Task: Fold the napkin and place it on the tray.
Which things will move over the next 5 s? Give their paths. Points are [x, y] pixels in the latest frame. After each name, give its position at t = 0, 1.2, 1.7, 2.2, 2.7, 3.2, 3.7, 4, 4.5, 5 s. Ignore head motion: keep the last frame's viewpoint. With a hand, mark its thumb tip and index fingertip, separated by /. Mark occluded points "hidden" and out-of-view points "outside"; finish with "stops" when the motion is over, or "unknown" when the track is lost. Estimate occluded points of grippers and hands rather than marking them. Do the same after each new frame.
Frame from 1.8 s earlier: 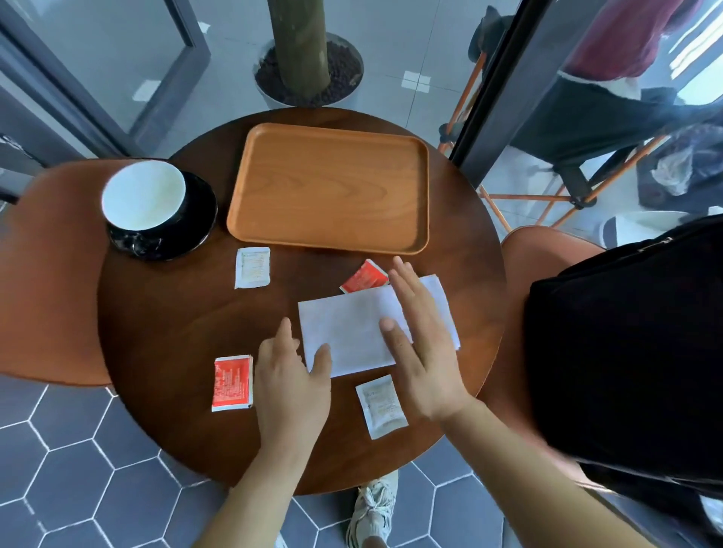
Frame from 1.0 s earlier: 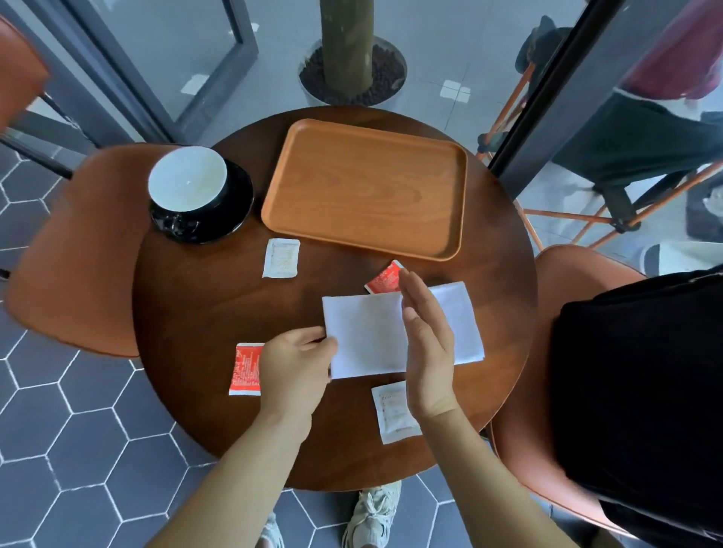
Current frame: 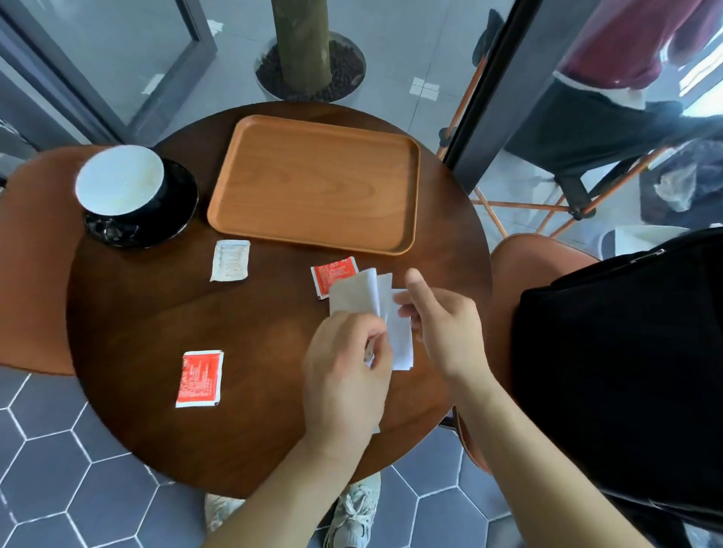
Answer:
white paper napkin: [374, 315] [388, 324] [380, 327] [378, 328] [381, 329] [373, 307] [352, 269] [327, 240] [280, 176] [281, 188]
left hand: [376, 333]/[374, 334] [413, 349]/[390, 297] [394, 349]/[364, 292] [379, 359]/[364, 317] [351, 334]/[350, 326] [351, 305]/[330, 273] [317, 285]/[304, 263] [288, 255]/[290, 240] [254, 200]/[253, 169] [259, 210]/[258, 195]
right hand: [408, 271]/[397, 309] [411, 328]/[402, 294] [409, 325]/[402, 288] [406, 324]/[400, 289] [399, 317]/[394, 267] [403, 295]/[402, 297] [386, 291]/[389, 250] [358, 260]/[366, 228] [304, 197]/[316, 168] [304, 214]/[315, 173]

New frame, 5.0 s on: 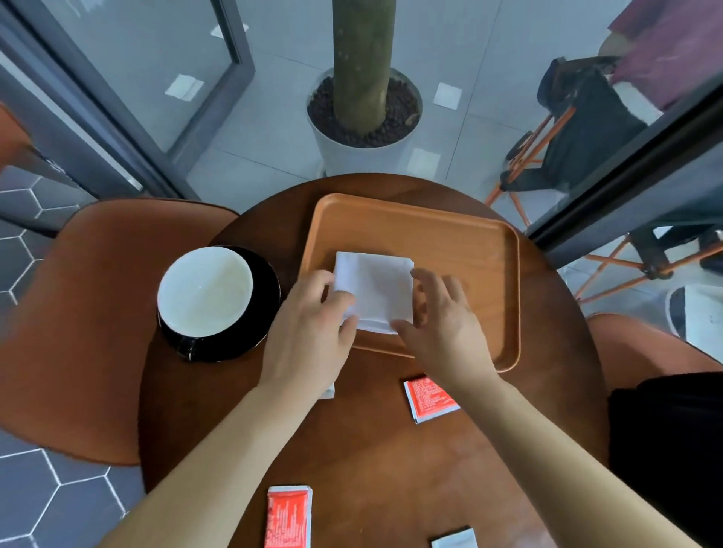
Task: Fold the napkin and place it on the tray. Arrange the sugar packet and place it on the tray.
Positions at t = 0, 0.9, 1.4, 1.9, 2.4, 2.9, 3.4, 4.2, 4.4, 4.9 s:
white paper napkin: [374, 292] [363, 247] [360, 228] [360, 228] [359, 228] [357, 236] stops
red sugar packet: [430, 398] [430, 398] [430, 398] [430, 398] [430, 398] [430, 398] [425, 393] [387, 407] stops
red sugar packet: [289, 517] [289, 517] [289, 517] [289, 517] [289, 517] [289, 517] [289, 517] [298, 516] [329, 490] [347, 459]
white and brown sugar packet: [329, 392] [329, 392] [329, 392] [329, 392] [329, 392] [329, 392] [326, 384] [348, 403] stops
white and brown sugar packet: [455, 540] [455, 540] [455, 540] [455, 540] [455, 540] [455, 540] [455, 540] [448, 547] [409, 492] [387, 457]
left hand: [350, 318]/[349, 299] [336, 283]/[343, 276] [334, 264]/[340, 255] [336, 266]/[341, 256] [346, 280]/[351, 257] [346, 334]/[351, 304] [334, 416]/[336, 380] [303, 547]/[302, 493] [340, 517]/[331, 467] [358, 480]/[344, 418]
right hand: [398, 320]/[411, 274] [379, 280]/[384, 278] [378, 259]/[382, 260] [380, 257]/[383, 260] [379, 258]/[379, 254] [388, 303]/[384, 278] [432, 427]/[420, 399] outside [415, 521]/[414, 499] [401, 458]/[398, 409]

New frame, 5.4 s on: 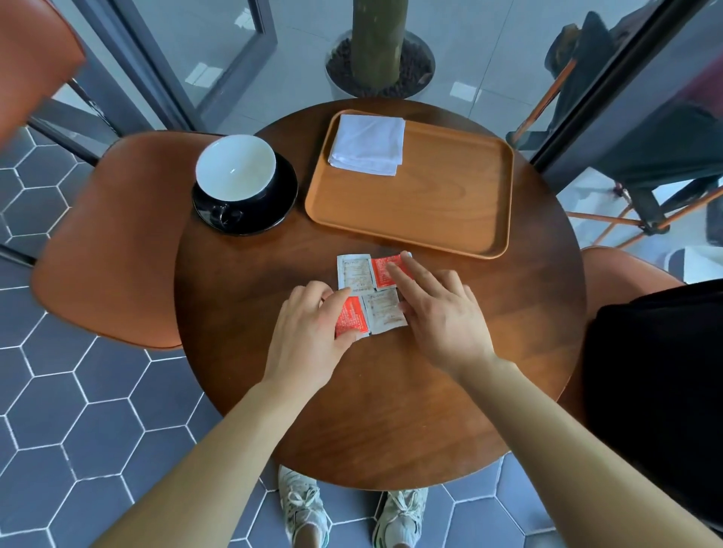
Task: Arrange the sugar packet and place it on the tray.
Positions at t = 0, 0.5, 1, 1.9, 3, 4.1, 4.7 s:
red sugar packet: [390, 271] [419, 303] [423, 303] [349, 313] [302, 321] [324, 307] [359, 200]
red sugar packet: [351, 315] [331, 323] [311, 314] [315, 317] [307, 317] [327, 307] [363, 199]
left hand: [357, 333]/[343, 289] [344, 334]/[316, 306] [303, 344]/[292, 326] [313, 336]/[286, 301] [282, 318]/[266, 293] [310, 305]/[301, 272] [307, 282]/[290, 251]
right hand: [406, 303]/[396, 262] [441, 308]/[440, 310] [422, 319]/[436, 274] [352, 320]/[360, 295] [321, 311]/[327, 325] [331, 296]/[332, 286] [368, 195]/[372, 195]

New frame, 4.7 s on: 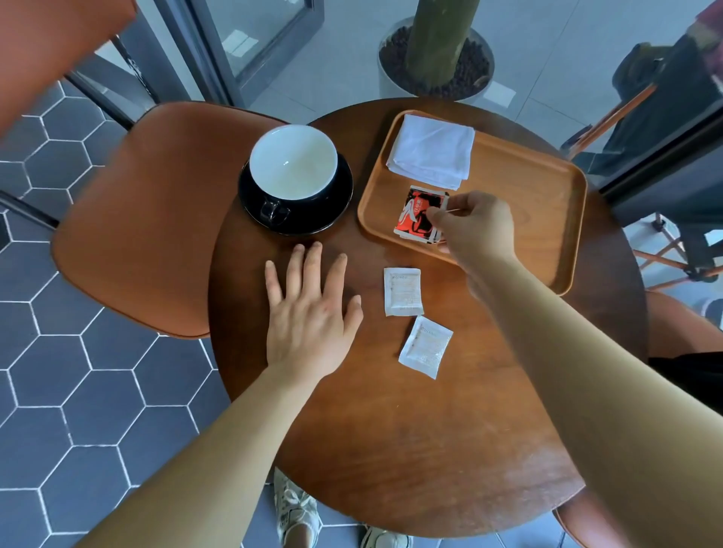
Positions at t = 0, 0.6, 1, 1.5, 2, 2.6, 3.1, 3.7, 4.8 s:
red sugar packet: [420, 215] [389, 211] stops
red sugar packet: [420, 212] [389, 208] hidden hidden hidden hidden hidden hidden hidden
white and brown sugar packet: [403, 292] [403, 292] [403, 292] [407, 292] [413, 303] [388, 307] [378, 314] [369, 317] [395, 306]
white and brown sugar packet: [426, 347] [426, 347] [426, 347] [428, 347] [479, 351] [467, 362] [464, 359] [400, 319] [398, 306]
left hand: [351, 296]/[335, 258] [349, 294]/[335, 259] [348, 295]/[335, 259] [410, 293]/[396, 257] [395, 303]/[394, 299] [381, 322]/[375, 291] [373, 321]/[361, 298] [339, 312]/[337, 299] [343, 312]/[342, 289]
right hand: [431, 211]/[437, 213] [401, 202]/[405, 213] [431, 239]/[427, 234] [418, 354]/[437, 317] [452, 356]/[480, 349] [468, 355]/[475, 339] [464, 354]/[480, 333] [397, 317]/[403, 282] [410, 296]/[418, 289]

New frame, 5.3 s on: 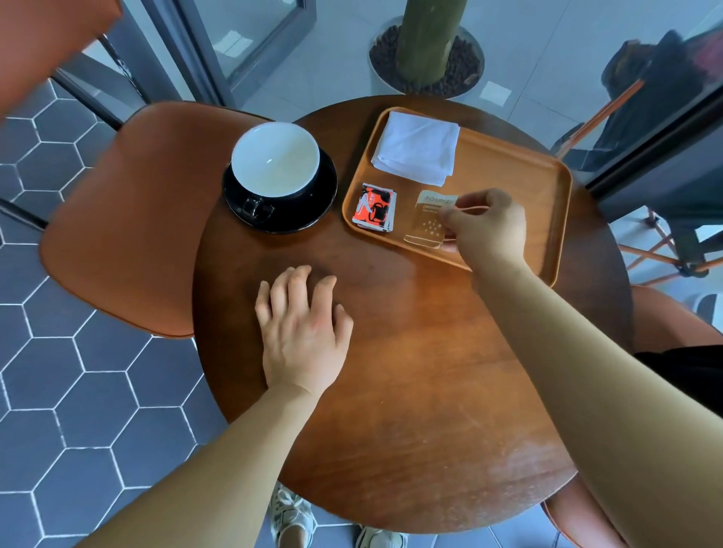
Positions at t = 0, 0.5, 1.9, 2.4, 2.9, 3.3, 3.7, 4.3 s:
white and brown sugar packet: [430, 219] [417, 218] [410, 219] [410, 220] [408, 222] [393, 238] [392, 236] [408, 225]
left hand: [330, 305]/[323, 282] [331, 306]/[322, 283] [376, 235]/[379, 216] [376, 245]/[380, 219] [376, 248]/[381, 217] [371, 251]/[375, 225] [374, 256]/[374, 221] [368, 255]/[375, 221]
right hand: [444, 212]/[455, 205] [429, 209]/[439, 205] [413, 214]/[432, 208] [416, 210]/[425, 205] [415, 197]/[424, 192] [379, 196]/[387, 190] [384, 194]/[385, 189] [412, 220]/[427, 216]

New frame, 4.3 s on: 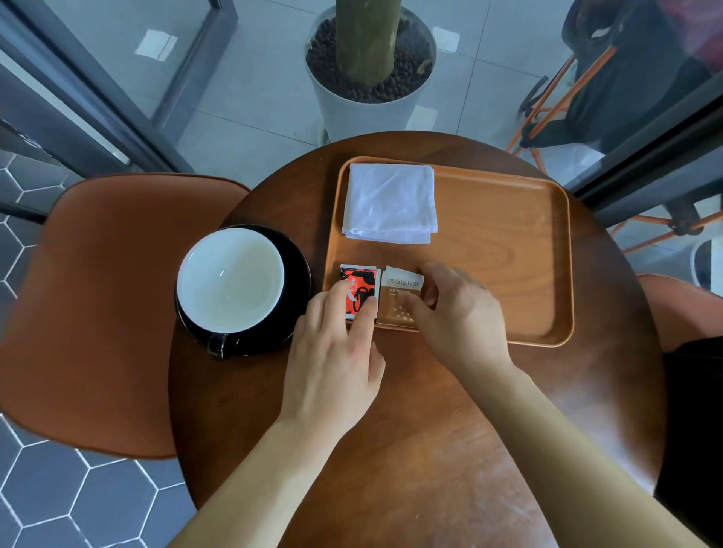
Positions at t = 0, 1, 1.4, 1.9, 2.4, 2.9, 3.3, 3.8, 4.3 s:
right hand: [404, 293]/[419, 282] [409, 279]/[417, 274] [401, 283]/[411, 264] [382, 289]/[384, 269] [415, 282]/[413, 263] [410, 286]/[419, 278] [408, 285]/[408, 270] [400, 286]/[399, 278] [412, 286]/[410, 280]

